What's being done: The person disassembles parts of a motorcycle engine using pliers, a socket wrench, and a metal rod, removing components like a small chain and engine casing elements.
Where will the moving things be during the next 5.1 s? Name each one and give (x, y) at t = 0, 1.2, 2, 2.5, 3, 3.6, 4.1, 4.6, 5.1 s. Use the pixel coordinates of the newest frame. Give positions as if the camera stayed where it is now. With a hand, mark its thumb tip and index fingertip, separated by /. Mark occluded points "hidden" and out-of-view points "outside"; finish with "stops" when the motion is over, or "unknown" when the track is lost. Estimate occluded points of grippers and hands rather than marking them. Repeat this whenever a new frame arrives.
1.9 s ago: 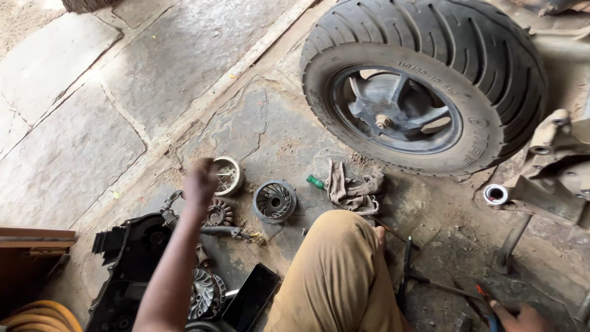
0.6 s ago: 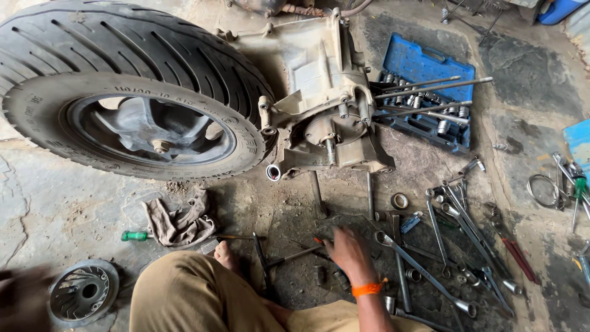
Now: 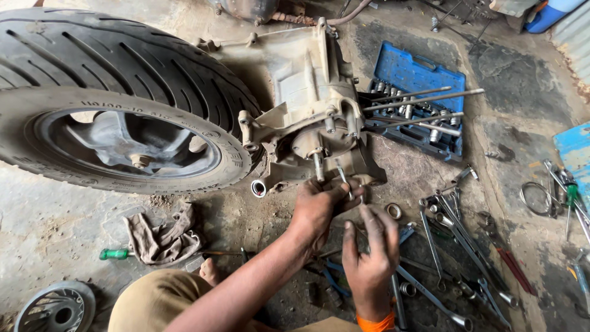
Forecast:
long steel bolt: (345, 181) (346, 178) (346, 174) (347, 175) (350, 175) (350, 175) (347, 171) (349, 169) (353, 174)
left hand: (343, 183)/(348, 183) (346, 183)/(351, 185) (345, 183)/(354, 178) (347, 183)/(352, 183) (349, 186)/(359, 183) (351, 181)/(354, 180) (345, 184)/(356, 177) (350, 182)/(355, 176) (350, 182)/(363, 175)
right hand: (353, 225)/(367, 206) (347, 204)/(354, 197) (353, 198)/(350, 204) (355, 196)/(345, 193) (357, 196)/(349, 198) (348, 203)/(355, 198) (363, 191)/(347, 203) (351, 189)/(352, 195) (381, 201)/(364, 197)

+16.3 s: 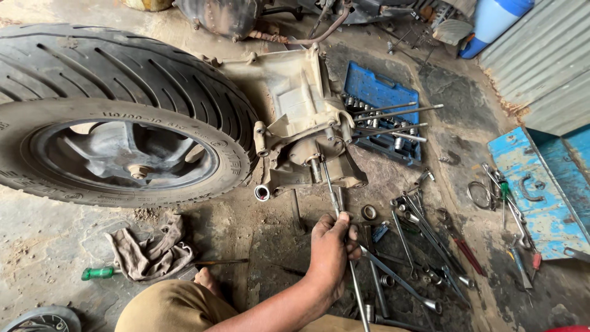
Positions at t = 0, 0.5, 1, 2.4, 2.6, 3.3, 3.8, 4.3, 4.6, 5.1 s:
T-handle socket wrench: (350, 263) (345, 263) (350, 262) (350, 262) (353, 262) (369, 303) (295, 283) stops
large double ring spanner: (398, 279) (398, 279) (398, 279) (398, 279) (398, 279) (398, 279) (398, 279) (398, 279) (398, 279) (409, 268)
left hand: (346, 214)/(349, 220) (343, 215)/(348, 220) (345, 210)/(346, 219) (342, 207)/(344, 218) (342, 208)/(346, 216) (303, 181)/(305, 179) (293, 179)/(300, 177) (322, 186)/(329, 189) (324, 187)/(332, 193) (320, 186)/(326, 194)

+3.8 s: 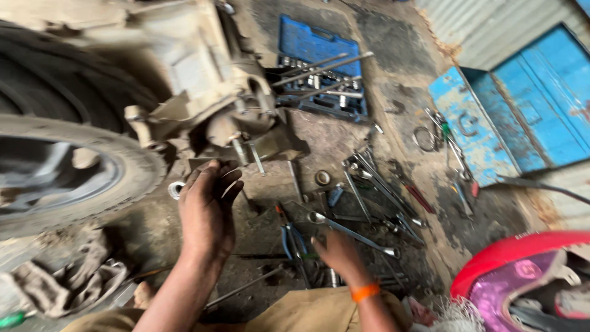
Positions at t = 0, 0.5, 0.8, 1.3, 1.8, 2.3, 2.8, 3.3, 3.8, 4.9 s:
long steel bolt: (257, 160) (257, 160) (252, 155) (245, 152) (247, 153) (251, 152) (255, 156) (255, 156) (255, 156) (243, 154)
large double ring spanner: (354, 235) (354, 235) (354, 235) (363, 230) (352, 239) (351, 248) stops
blue-handled pliers: (289, 231) (289, 231) (289, 231) (289, 231) (289, 231) (289, 231) (289, 225) (298, 253) (284, 242) (284, 242)
small metal hammer: (326, 210) (326, 210) (326, 210) (326, 210) (326, 210) (332, 205) (331, 210) (331, 210) (328, 205) (324, 197)
left hand: (212, 167)/(221, 162) (250, 168)/(259, 169) (254, 169)/(265, 173) (248, 168)/(258, 175) (246, 169)/(260, 172) (249, 169)/(261, 175) (237, 168)/(260, 180) (261, 184)/(271, 194) (237, 171)/(246, 181) (240, 172)/(250, 184)
right hand: (313, 240)/(323, 236) (358, 217)/(362, 217) (344, 214)/(350, 214) (320, 216)/(326, 212) (322, 235)/(331, 232) (321, 216)/(332, 209) (299, 238)/(302, 229) (310, 249)/(309, 240) (321, 219)/(332, 207) (316, 198)/(321, 191)

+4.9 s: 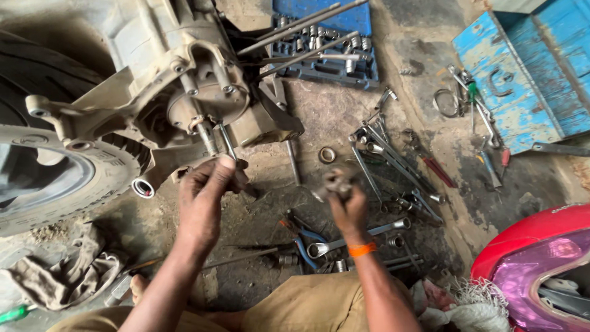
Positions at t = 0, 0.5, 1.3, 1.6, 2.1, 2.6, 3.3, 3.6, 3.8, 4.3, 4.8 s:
small metal hammer: (334, 187) (356, 179) (336, 204) (331, 201) (347, 216) stops
dark two-armed hinged metal tool: hidden hidden hidden hidden hidden hidden hidden (300, 245) (250, 247) (226, 103) (234, 95)
left hand: (225, 164)/(240, 177) (316, 241)/(302, 221) (289, 234)/(277, 209) (245, 260)/(238, 237) (226, 249)/(222, 243) (227, 251)/(220, 247) (224, 247)/(219, 243) (251, 291)/(254, 249) (251, 253)/(276, 227) (228, 75)/(242, 60) (228, 47)/outside
right hand: (325, 188)/(330, 181) (349, 176)/(351, 175) (326, 205)/(328, 195) (324, 205)/(329, 195) (316, 270)/(315, 269) (324, 280)/(320, 273) (326, 278)/(323, 267) (303, 278)/(303, 261) (261, 272)/(257, 246) (307, 222)/(310, 211) (304, 228)/(304, 219)

